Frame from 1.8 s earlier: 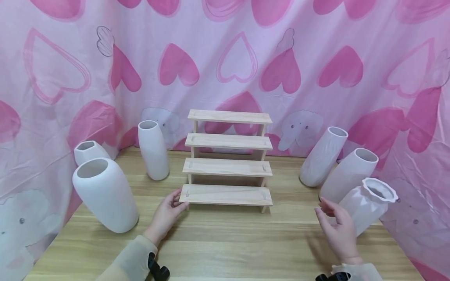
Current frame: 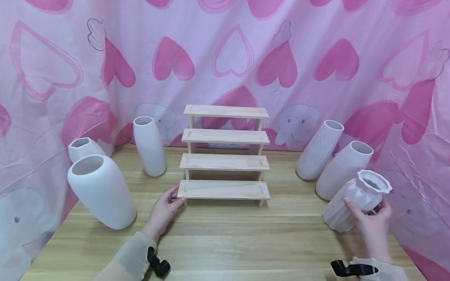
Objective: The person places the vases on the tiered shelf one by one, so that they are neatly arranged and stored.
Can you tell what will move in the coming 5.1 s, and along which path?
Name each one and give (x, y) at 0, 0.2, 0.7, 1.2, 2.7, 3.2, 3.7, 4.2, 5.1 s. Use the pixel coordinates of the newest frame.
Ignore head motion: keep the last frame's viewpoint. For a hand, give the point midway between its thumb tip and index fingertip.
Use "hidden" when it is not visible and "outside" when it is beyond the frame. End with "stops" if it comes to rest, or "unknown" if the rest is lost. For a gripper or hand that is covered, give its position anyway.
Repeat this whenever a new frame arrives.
white faceted vase with ruffled rim: (355, 201) (355, 201) (348, 200) (329, 189) (238, 170) (218, 168) (204, 166) (199, 165) (196, 165)
right hand: (367, 199) (363, 199) (350, 197) (330, 187) (239, 165) (218, 163) (204, 160) (199, 159) (194, 160)

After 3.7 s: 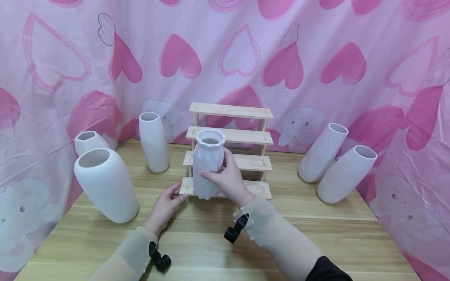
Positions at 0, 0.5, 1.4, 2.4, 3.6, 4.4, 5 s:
right hand: (209, 158) (203, 157) (199, 158) (214, 157) (295, 158) (354, 171) (358, 172)

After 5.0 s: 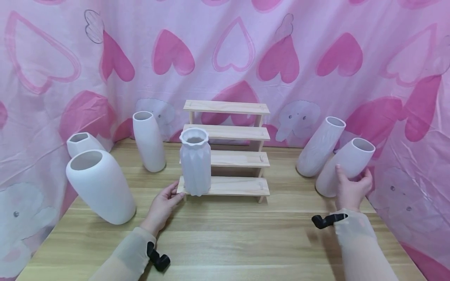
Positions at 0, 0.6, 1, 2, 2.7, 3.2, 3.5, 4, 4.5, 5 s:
smooth white tapered vase: (345, 167) (345, 166) (346, 167) (334, 164) (290, 159) (263, 163) (256, 162) (249, 160) stops
right hand: (356, 166) (350, 165) (351, 165) (338, 162) (291, 158) (265, 161) (257, 160) (250, 157) stops

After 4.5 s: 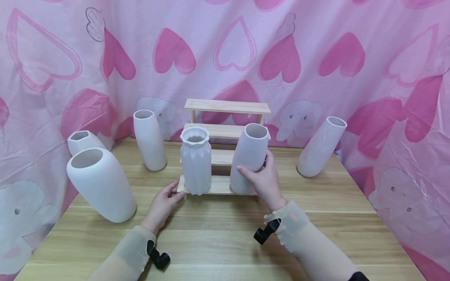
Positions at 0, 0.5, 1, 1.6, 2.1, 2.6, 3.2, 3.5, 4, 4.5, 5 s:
right hand: (250, 156) (250, 157) (250, 158) (251, 158) (261, 155) (291, 148) (320, 140) (332, 140) (342, 134) (337, 131) (332, 131)

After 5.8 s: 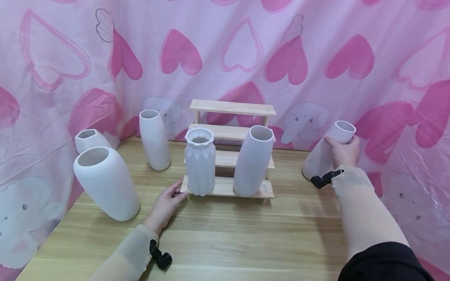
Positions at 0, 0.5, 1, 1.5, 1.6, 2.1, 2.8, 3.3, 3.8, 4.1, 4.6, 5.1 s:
tall white textured vase: (327, 151) (327, 152) (325, 140) (301, 130) (297, 129) (280, 128) stops
right hand: (340, 133) (341, 134) (335, 121) (307, 110) (303, 108) (283, 106) (280, 104) (279, 103) (278, 106) (280, 106) (282, 106) (287, 106)

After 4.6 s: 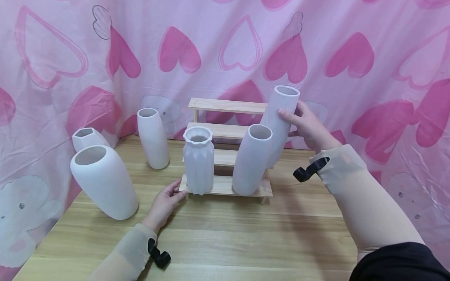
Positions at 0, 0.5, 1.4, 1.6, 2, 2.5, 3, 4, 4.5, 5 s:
left hand: (184, 186) (184, 186) (184, 185) (184, 185) (184, 186) (184, 185) (184, 185) (183, 185) (183, 187) (164, 196)
right hand: (281, 105) (286, 105) (294, 112) (303, 115) (299, 157) (273, 187) (268, 189) stops

